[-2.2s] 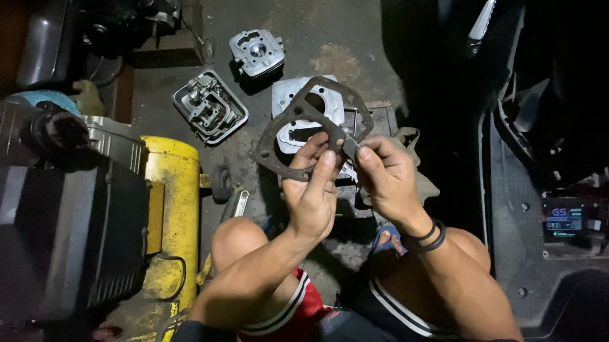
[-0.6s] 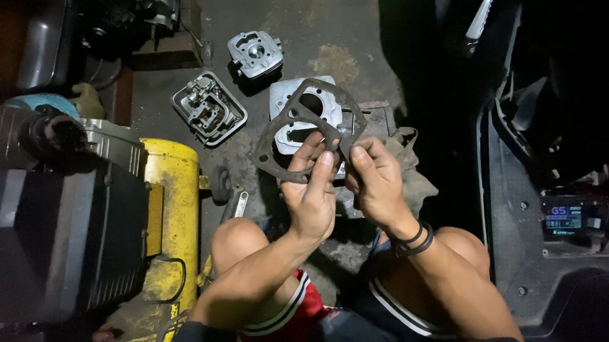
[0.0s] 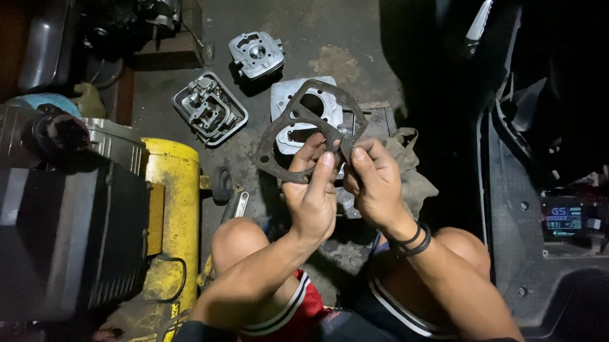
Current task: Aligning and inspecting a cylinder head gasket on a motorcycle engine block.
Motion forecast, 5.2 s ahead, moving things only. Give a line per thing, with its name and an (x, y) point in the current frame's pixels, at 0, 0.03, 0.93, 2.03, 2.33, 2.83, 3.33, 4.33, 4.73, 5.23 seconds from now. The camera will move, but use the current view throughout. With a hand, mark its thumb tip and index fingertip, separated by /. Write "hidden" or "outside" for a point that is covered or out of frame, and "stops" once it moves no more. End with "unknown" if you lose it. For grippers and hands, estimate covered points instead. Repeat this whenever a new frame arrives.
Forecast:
dark cylinder gasket: (310, 130) (310, 130) (325, 127) (312, 132) (317, 127) (317, 127) (318, 126) (312, 122) (311, 119) (308, 119)
small metal scraper blade: (346, 146) (346, 146) (394, 126) (375, 140) (372, 141) (371, 140) (371, 141) (368, 144) (364, 146) (360, 153)
left hand: (329, 155)/(320, 134) (330, 155)/(320, 134) (335, 150)/(321, 123) (366, 170)/(362, 149) (358, 164)/(359, 150) (358, 165)/(359, 151) (358, 164)/(361, 151) (352, 160)/(356, 148) (347, 156)/(353, 147) (343, 156)/(349, 148)
right hand: (358, 149)/(351, 156) (359, 149)/(351, 156) (376, 139)/(379, 136) (389, 140)/(380, 147) (385, 141)/(376, 149) (383, 141)/(374, 150) (382, 141)/(374, 153) (378, 146)/(372, 151) (374, 146)/(371, 151) (369, 153)/(365, 156)

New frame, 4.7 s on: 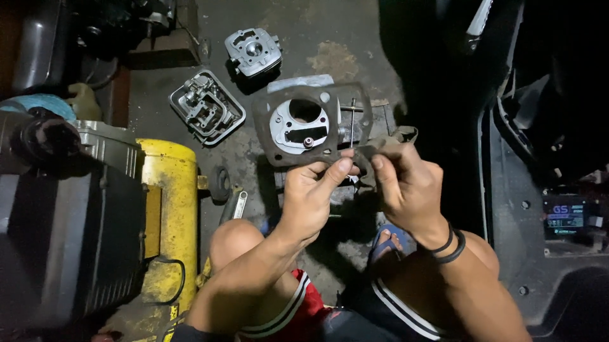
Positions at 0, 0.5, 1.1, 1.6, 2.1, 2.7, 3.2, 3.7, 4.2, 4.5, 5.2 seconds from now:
small metal scraper blade: (365, 153) (361, 160) stops
left hand: (348, 163)/(354, 154) (345, 162)/(350, 155) (345, 161)/(353, 162) (346, 160)/(353, 170) (347, 163)/(354, 172) (348, 163)/(353, 169) (347, 163)/(352, 165) (347, 161)/(352, 170) (346, 162)/(352, 167) (348, 162)/(355, 162) (344, 162)/(353, 170)
right hand: (375, 154)/(372, 159) (370, 160)/(366, 163) (374, 163)/(373, 168) (375, 164)/(375, 165) (381, 162)/(380, 164) (379, 163)/(379, 164) (373, 167)/(375, 166) (373, 169)/(376, 154) (367, 173)/(369, 153) (369, 169)/(368, 153) (374, 166)/(371, 153)

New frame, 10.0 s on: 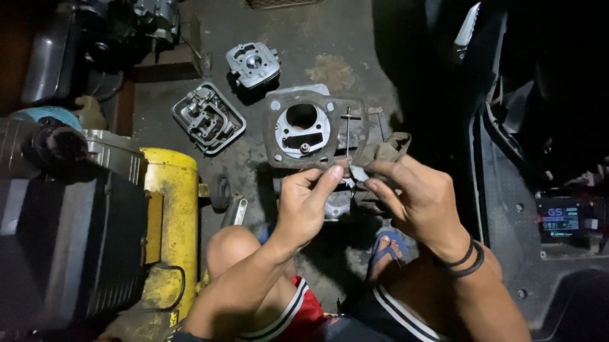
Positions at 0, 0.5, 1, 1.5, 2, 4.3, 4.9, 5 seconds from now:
dark cylinder gasket: (314, 130) (312, 131) (313, 132) (310, 130) (313, 129) (394, 138) (380, 124) (369, 136)
small metal scraper blade: (360, 173) (360, 173) (357, 174) (361, 169) (362, 169) (460, 137) (440, 130) (420, 132)
left hand: (340, 171)/(348, 172) (341, 172)/(349, 169) (340, 170)/(348, 171) (341, 171)/(349, 173) (342, 172)/(348, 180) outside (390, 168)/(383, 170) (391, 168)/(385, 160)
right hand: (370, 177)/(365, 164) (372, 176)/(366, 164) (369, 178)/(364, 164) (372, 173)/(368, 161) (372, 173)/(366, 161) (443, 148)/(450, 152) (425, 143)/(429, 146) (406, 145)/(408, 145)

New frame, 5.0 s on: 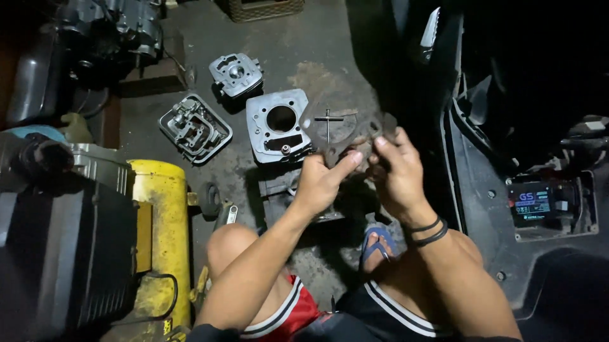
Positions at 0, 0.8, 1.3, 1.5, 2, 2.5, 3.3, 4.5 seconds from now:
dark cylinder gasket: (344, 131) (306, 132) stops
small metal scraper blade: (388, 125) (358, 142) (357, 141) (356, 143) (357, 140) (351, 144) (353, 140) (346, 144)
left hand: (365, 157)/(360, 151) (332, 165)/(325, 141) (330, 165)/(320, 138) (329, 165)/(320, 139) (328, 164)/(319, 139) (327, 163)/(317, 138) (327, 164)/(318, 139) (327, 159)/(313, 133)
right hand: (378, 137)/(380, 138) (364, 145)/(360, 142) (363, 142)/(360, 145) (364, 143)/(360, 146) (362, 142)/(360, 144) (359, 145)/(357, 147) (358, 145)/(355, 145) (351, 148)/(350, 148)

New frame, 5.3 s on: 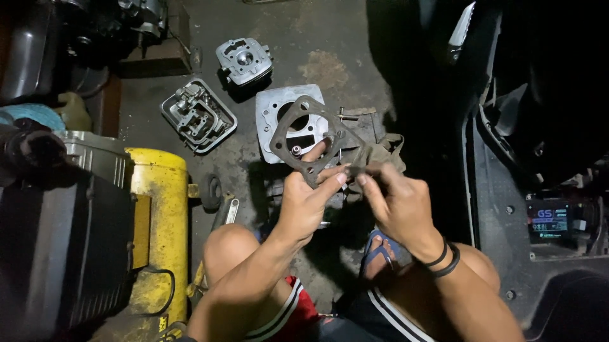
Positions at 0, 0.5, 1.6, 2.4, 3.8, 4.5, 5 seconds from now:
small metal scraper blade: (355, 171) (351, 171) (353, 172) (353, 171) (358, 169) (363, 164) (365, 162)
left hand: (342, 179)/(324, 145) (342, 179)/(322, 143) (342, 180)/(348, 167) (343, 180)/(349, 168) (340, 180)/(313, 136) stops

